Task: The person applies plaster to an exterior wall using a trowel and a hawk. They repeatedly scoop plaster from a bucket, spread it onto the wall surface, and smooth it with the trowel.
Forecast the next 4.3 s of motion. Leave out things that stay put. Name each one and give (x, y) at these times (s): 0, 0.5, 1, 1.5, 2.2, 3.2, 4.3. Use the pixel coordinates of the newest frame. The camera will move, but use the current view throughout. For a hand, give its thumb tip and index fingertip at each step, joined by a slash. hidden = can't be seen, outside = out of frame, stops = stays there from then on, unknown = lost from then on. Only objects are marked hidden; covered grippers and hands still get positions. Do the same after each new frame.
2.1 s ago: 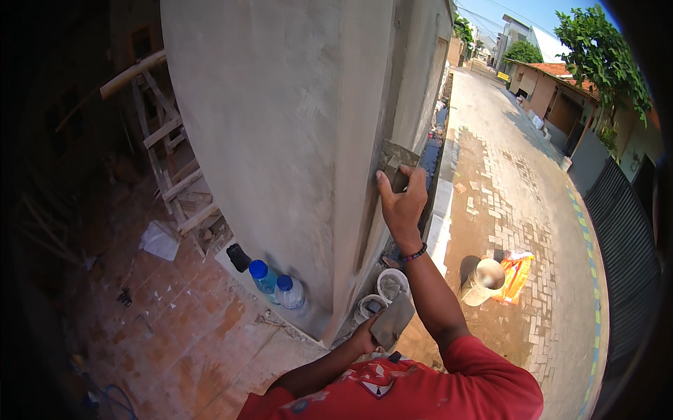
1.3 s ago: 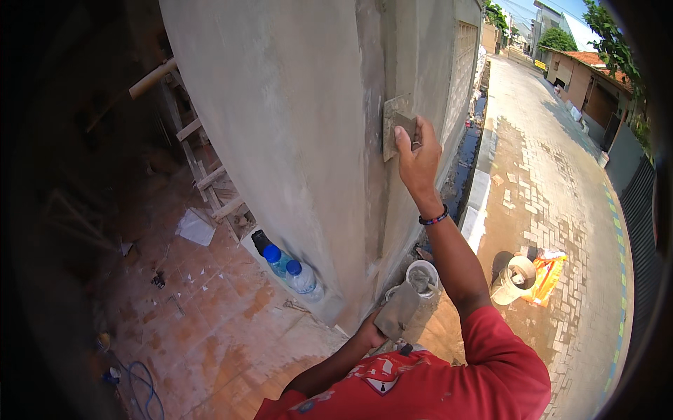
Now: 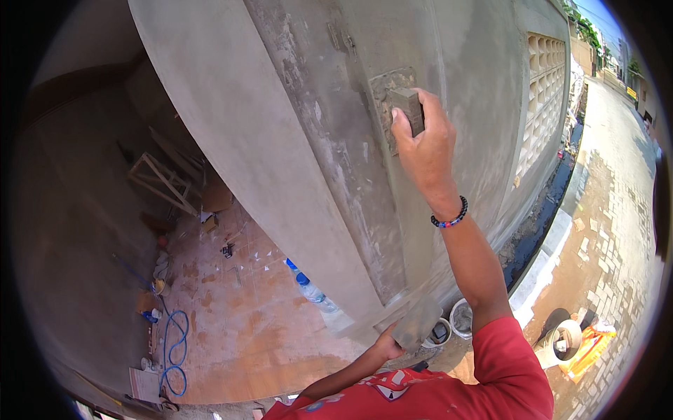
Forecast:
small plastering trowel with block handle: (400, 107) (455, 103) (369, 44) (388, 85) (388, 70) (455, 177) (463, 265)
large rectangular plaster float (hawk): (415, 324) (424, 321) (433, 323) (431, 328) (431, 331) (425, 325) (408, 321)
left hand: (404, 320)/(416, 319) (413, 315)/(425, 316) (422, 316)/(434, 318) (419, 320)/(431, 323) (421, 323)/(434, 325) (414, 318)/(425, 320) (395, 316)/(409, 316)
right hand: (403, 113)/(416, 91) (470, 112)/(468, 79) (405, 42)/(367, 30) (420, 100)/(388, 78) (419, 80)/(392, 61) (453, 176)/(462, 160) (462, 265)/(469, 257)

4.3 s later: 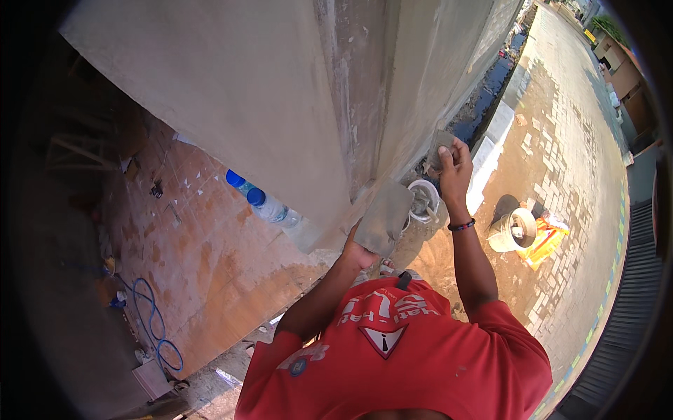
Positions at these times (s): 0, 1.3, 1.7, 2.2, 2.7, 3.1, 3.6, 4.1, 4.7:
small plastering trowel with block handle: (442, 149) (438, 255) (437, 257) (475, 261) (412, 121) (420, 94) (425, 74) (430, 152) (440, 88)
large rectangular plaster float (hawk): (384, 217) (407, 201) (416, 243) (395, 229) (352, 253) (350, 251) (355, 254) (354, 251) (364, 249)
left hand: (369, 214)/(384, 211) (384, 198)/(400, 182) (394, 243)/(418, 200) (377, 239)/(391, 204) (342, 255)/(348, 230) (338, 254)/(345, 230) (344, 253)/(353, 230) (342, 254)/(351, 231) (351, 252)/(358, 229)
right hand: (442, 149)/(447, 141) (432, 270)/(446, 262) (435, 270)/(445, 268) (448, 250)/(493, 281) (388, 132)/(440, 118) (396, 107)/(445, 98) (399, 87)/(455, 79) (429, 160)/(450, 144) (433, 87)/(444, 84)

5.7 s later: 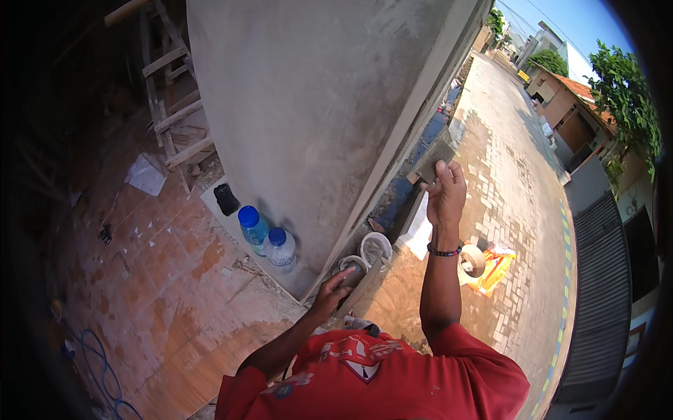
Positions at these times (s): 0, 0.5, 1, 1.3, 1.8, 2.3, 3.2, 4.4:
small plastering trowel with block handle: (434, 162) (434, 127) (439, 145) (443, 114) (403, 186) (425, 133) (429, 107) (460, 141)
large rectangular plaster float (hawk): (357, 286) (357, 288) (350, 291) (352, 290) (347, 293) (350, 294) (363, 287) (371, 284)
left hand: (349, 290)/(353, 268) (347, 292)/(351, 271) (340, 293)/(344, 270) (341, 294)/(347, 273) (335, 296)/(341, 275) (339, 296)/(346, 274) (353, 291)/(355, 268) (363, 286)/(364, 265)
right hand: (441, 163)/(442, 161) (415, 134)/(438, 133) (423, 151)/(446, 151) (424, 119)/(448, 119) (391, 190)/(409, 188) (407, 142)/(429, 139) (428, 107)/(437, 103) (463, 143)/(465, 142)

